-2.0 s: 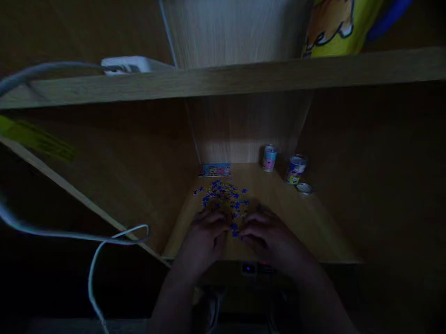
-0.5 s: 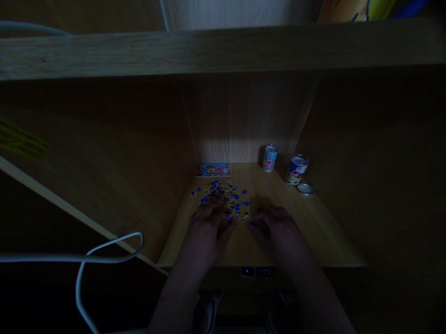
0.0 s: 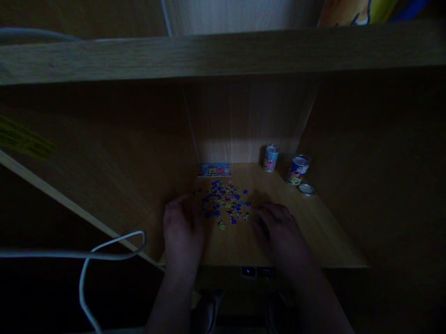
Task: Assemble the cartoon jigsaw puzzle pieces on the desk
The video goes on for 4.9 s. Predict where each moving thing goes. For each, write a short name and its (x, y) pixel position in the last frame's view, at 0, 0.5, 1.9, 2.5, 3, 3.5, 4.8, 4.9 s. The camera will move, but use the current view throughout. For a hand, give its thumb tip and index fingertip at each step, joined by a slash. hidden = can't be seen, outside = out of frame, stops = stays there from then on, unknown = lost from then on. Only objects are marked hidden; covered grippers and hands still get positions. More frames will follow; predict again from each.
left hand: (192, 207)/(190, 197) (219, 215)/(222, 222) (218, 214)/(216, 205) (222, 211)/(210, 196) (218, 208)/(207, 199) (216, 207)/(212, 197) (208, 209)/(216, 200) (208, 207)/(214, 198)
right hand: (258, 222)/(253, 212) (258, 228)/(249, 225) (254, 229)/(254, 231) stops

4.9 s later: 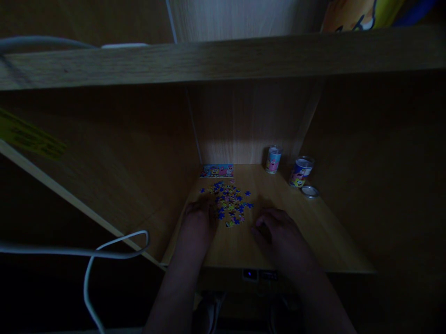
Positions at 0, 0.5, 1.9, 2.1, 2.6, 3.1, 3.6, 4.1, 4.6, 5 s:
left hand: (210, 208)/(216, 199) (212, 205)/(216, 199) (254, 266)/(267, 247) (262, 251)/(269, 232) (243, 236)/(258, 223) (240, 237)/(257, 221) (242, 234)/(255, 220) stops
right hand: (257, 228)/(258, 230) (257, 228)/(257, 229) (267, 221)/(263, 221) (280, 220)/(273, 218) (269, 218)/(267, 218) (260, 227)/(262, 226) (261, 226)/(259, 225) stops

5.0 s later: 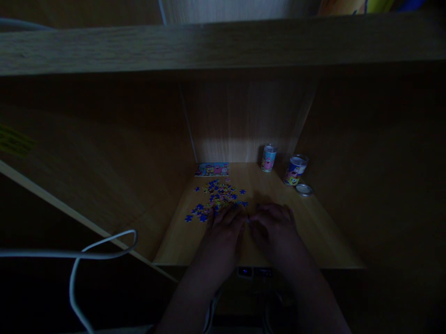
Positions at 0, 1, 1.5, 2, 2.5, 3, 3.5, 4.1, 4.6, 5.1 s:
yellow jigsaw piece: (221, 223) (221, 223) (221, 223) (221, 223) (221, 223) (221, 223) (221, 223) (221, 223) (221, 233) (226, 234)
left hand: (236, 231)/(249, 217) (250, 241)/(264, 232) (248, 232)/(257, 228) (250, 245)/(256, 234) (260, 253)/(259, 225) (234, 221)/(231, 204) (233, 221)/(232, 211) (198, 220)/(211, 214) (214, 237)/(215, 241) (217, 227)/(216, 233)
right hand: (256, 226)/(250, 223) (275, 218)/(267, 212) (288, 225)/(275, 210) (276, 219)/(269, 218) (271, 219)/(264, 217) (268, 218)/(262, 218) (269, 218)/(262, 216) (268, 218)/(261, 218) stops

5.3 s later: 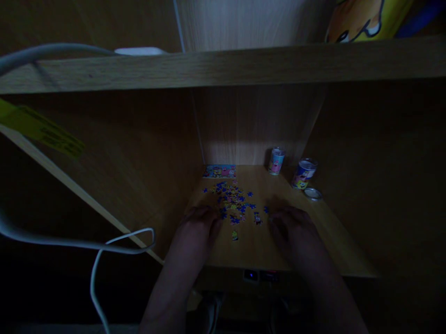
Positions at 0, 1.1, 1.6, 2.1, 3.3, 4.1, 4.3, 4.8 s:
yellow and white jigsaw piece: hidden hidden (232, 180) (239, 178) (264, 234) (261, 228) (260, 229) (260, 232)
yellow cartoon-print jigsaw piece: hidden (271, 215) (272, 217) (272, 218) hidden (265, 231) stops
left hand: (217, 220)/(218, 224) (237, 185)/(235, 182) (234, 177)/(231, 180) (240, 178)/(238, 179) (258, 248)/(267, 247) (253, 242)/(266, 243) stops
right hand: (274, 223)/(271, 221) (277, 219)/(274, 217) (277, 221)/(273, 219) (289, 229)/(273, 217) (273, 223)/(272, 220) (271, 232)/(263, 228) stops

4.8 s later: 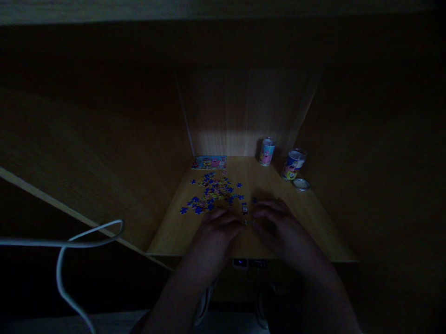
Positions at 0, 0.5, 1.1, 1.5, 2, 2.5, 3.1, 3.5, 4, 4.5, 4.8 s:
white and blue patterned jigsaw piece: (245, 208) (245, 208) (245, 208) (245, 208) (245, 208) (245, 208) (245, 208) (245, 208) (245, 208) (248, 210) (255, 208)
left hand: (236, 234)/(250, 233) (234, 234)/(247, 234) (238, 236)/(251, 234) (236, 235)/(250, 233) (235, 235)/(249, 233) (235, 236)/(248, 234) (236, 236)/(248, 234) (237, 238)/(248, 235) (237, 237)/(249, 230) (242, 233)/(249, 231) (236, 226)/(245, 217)
right hand: (256, 223)/(251, 219) (256, 225)/(254, 223) (254, 224)/(253, 222) (254, 225)/(254, 223) (251, 227)/(253, 225) (252, 226)/(256, 225) (253, 222)/(254, 224) (254, 223)/(251, 224) (266, 213)/(256, 211) (260, 222)/(245, 216) (264, 215)/(255, 211)

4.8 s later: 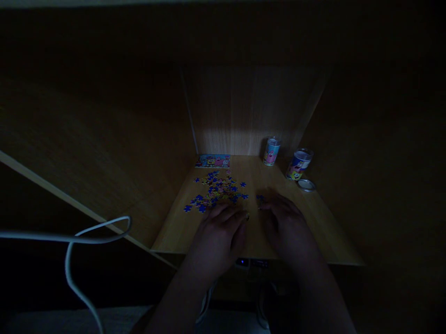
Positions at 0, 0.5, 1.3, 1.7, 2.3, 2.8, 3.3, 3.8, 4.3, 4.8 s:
yellow jigsaw piece: hidden (224, 226) (227, 230) (230, 229) (240, 221) stops
left hand: (240, 225)/(249, 217) (183, 217)/(202, 204) (229, 237)/(228, 234) (227, 239)/(226, 230) (239, 230)/(239, 226) (241, 228)/(240, 225) (231, 225)/(238, 223) (235, 223)/(239, 226) (240, 230)/(239, 225) (239, 228)/(238, 227)
right hand: (269, 215)/(260, 210) (269, 215)/(261, 207) (264, 214)/(260, 209) (264, 215)/(259, 208) (255, 222)/(248, 219) stops

